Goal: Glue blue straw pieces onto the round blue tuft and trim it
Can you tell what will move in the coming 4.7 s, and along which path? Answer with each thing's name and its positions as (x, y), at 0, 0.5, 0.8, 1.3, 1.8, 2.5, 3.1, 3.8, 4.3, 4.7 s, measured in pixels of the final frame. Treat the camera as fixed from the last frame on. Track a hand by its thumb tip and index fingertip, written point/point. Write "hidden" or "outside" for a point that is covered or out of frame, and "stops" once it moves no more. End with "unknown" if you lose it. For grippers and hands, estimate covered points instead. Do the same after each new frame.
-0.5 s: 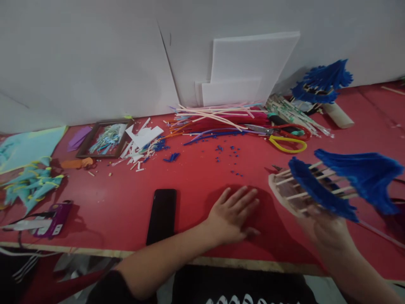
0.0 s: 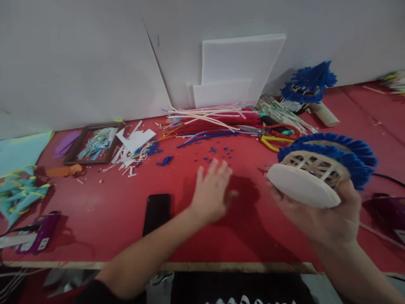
miniature pavilion with blue tufted roof: (323, 169) (295, 150) (295, 147) (286, 142) (268, 151) (229, 171) (231, 172) (232, 173) stops
small blue clippings: (215, 154) (215, 154) (220, 154) (177, 152) (149, 151) (156, 155) stops
left hand: (234, 195)/(230, 175) (236, 206)/(238, 187) (225, 181)/(219, 162) (227, 154)/(223, 140) (183, 158)/(175, 146) (195, 163)/(202, 158) (230, 168)/(233, 153) (237, 166)/(235, 154) (244, 172)/(237, 153) (241, 172)/(243, 163)
right hand: (344, 176)/(303, 158) (310, 150)/(280, 147) (304, 146)/(276, 142) (295, 141)/(271, 137) (264, 159)/(247, 155) (237, 196)/(238, 181) (236, 166)/(228, 159) (251, 159)/(244, 154) (247, 165)/(251, 182) (247, 168)/(250, 182)

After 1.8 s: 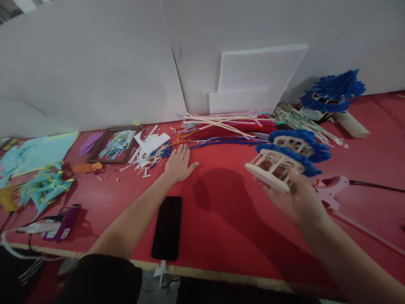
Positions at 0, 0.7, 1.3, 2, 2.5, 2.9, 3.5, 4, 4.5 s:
miniature pavilion with blue tufted roof: (288, 159) (244, 177) (246, 179) (248, 179) (249, 178) (251, 179) (251, 179) (237, 176) (237, 179)
left hand: (196, 161)/(188, 149) (209, 167)/(217, 162) (245, 174)/(249, 159) (255, 172)/(252, 161) (262, 179)/(254, 159) (258, 179)/(260, 170) (258, 178)/(261, 171) (249, 188)/(246, 160) (237, 197)/(237, 195)
right hand: (284, 167)/(265, 162) (252, 204)/(253, 188) (254, 172)/(244, 165) (270, 166)/(261, 161) (266, 172)/(268, 190) (266, 176)/(267, 190) (261, 174)/(272, 186) (256, 188)/(250, 183) (249, 196)/(241, 197)

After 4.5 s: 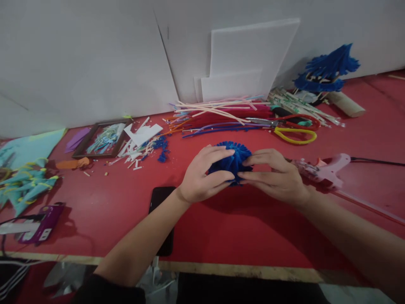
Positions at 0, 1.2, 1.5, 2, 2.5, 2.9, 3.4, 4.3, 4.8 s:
left hand: (232, 180)/(232, 178) (234, 180)/(233, 176) (235, 178)/(232, 177) (241, 186)/(232, 171) (237, 181)/(230, 176) (236, 180)/(233, 173) (233, 179)/(232, 173) (235, 179)/(231, 176) (233, 183)/(234, 168)
right hand: (246, 178)/(236, 179) (243, 173)/(239, 175) (244, 170)/(236, 176) (240, 174)/(238, 172) stops

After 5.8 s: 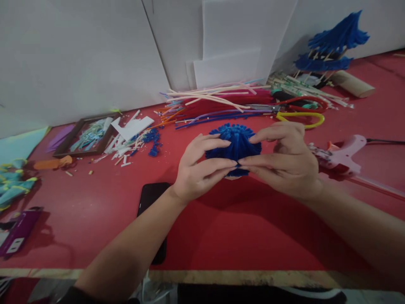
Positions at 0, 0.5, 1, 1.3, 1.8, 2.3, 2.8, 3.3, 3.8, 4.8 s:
left hand: (232, 168)/(233, 165) (240, 172)/(230, 147) (224, 162)/(232, 157) (230, 166)/(227, 164) (231, 166)/(227, 167) (233, 169)/(230, 165) (236, 170)/(234, 167) (238, 173)/(235, 166) stops
right hand: (242, 161)/(238, 163) (233, 168)/(234, 161) (245, 190)/(253, 193) (237, 170)/(238, 164) (238, 163)/(235, 167) (242, 166)/(239, 162) (243, 161)/(240, 164) (247, 164)/(244, 164) (251, 161)/(249, 164) (248, 161)/(247, 166)

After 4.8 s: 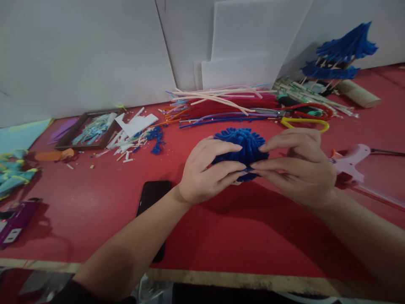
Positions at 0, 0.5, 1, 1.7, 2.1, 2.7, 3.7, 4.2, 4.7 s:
miniature pavilion with blue tufted roof: (241, 153) (240, 153) (238, 153) (237, 153) stops
left hand: (245, 174)/(241, 169) (240, 172)/(238, 169) (241, 174)/(241, 171) (242, 171)/(240, 169) (242, 171)/(238, 171) (197, 138)/(190, 137) (240, 171)/(238, 169) (239, 169)/(241, 171) (240, 173)/(238, 171)
right hand: (253, 163)/(251, 168) (250, 165)/(252, 164) (252, 165)/(245, 168) (249, 165)/(247, 167) (248, 165)/(247, 167) (249, 167)/(251, 160) (249, 164)/(249, 164) (250, 167)/(248, 169) (245, 170)/(246, 164)

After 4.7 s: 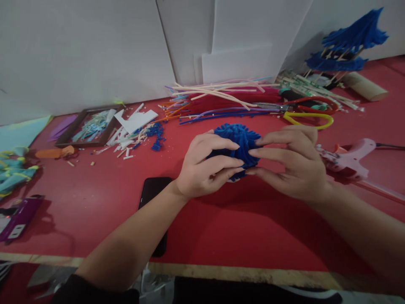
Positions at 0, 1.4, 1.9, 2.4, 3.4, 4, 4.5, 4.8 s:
left hand: (242, 168)/(240, 166) (236, 164)/(236, 162) (242, 166)/(221, 135) (241, 155)/(215, 122) (232, 169)/(232, 129) (234, 165)/(235, 161) (240, 168)/(240, 164) (241, 164)/(240, 163)
right hand: (247, 165)/(248, 159) (249, 159)/(242, 160) (241, 160)/(247, 137) (254, 148)/(252, 144) (247, 164)/(247, 163) (247, 160)/(245, 162) (248, 161)/(246, 158) (253, 158)/(248, 163)

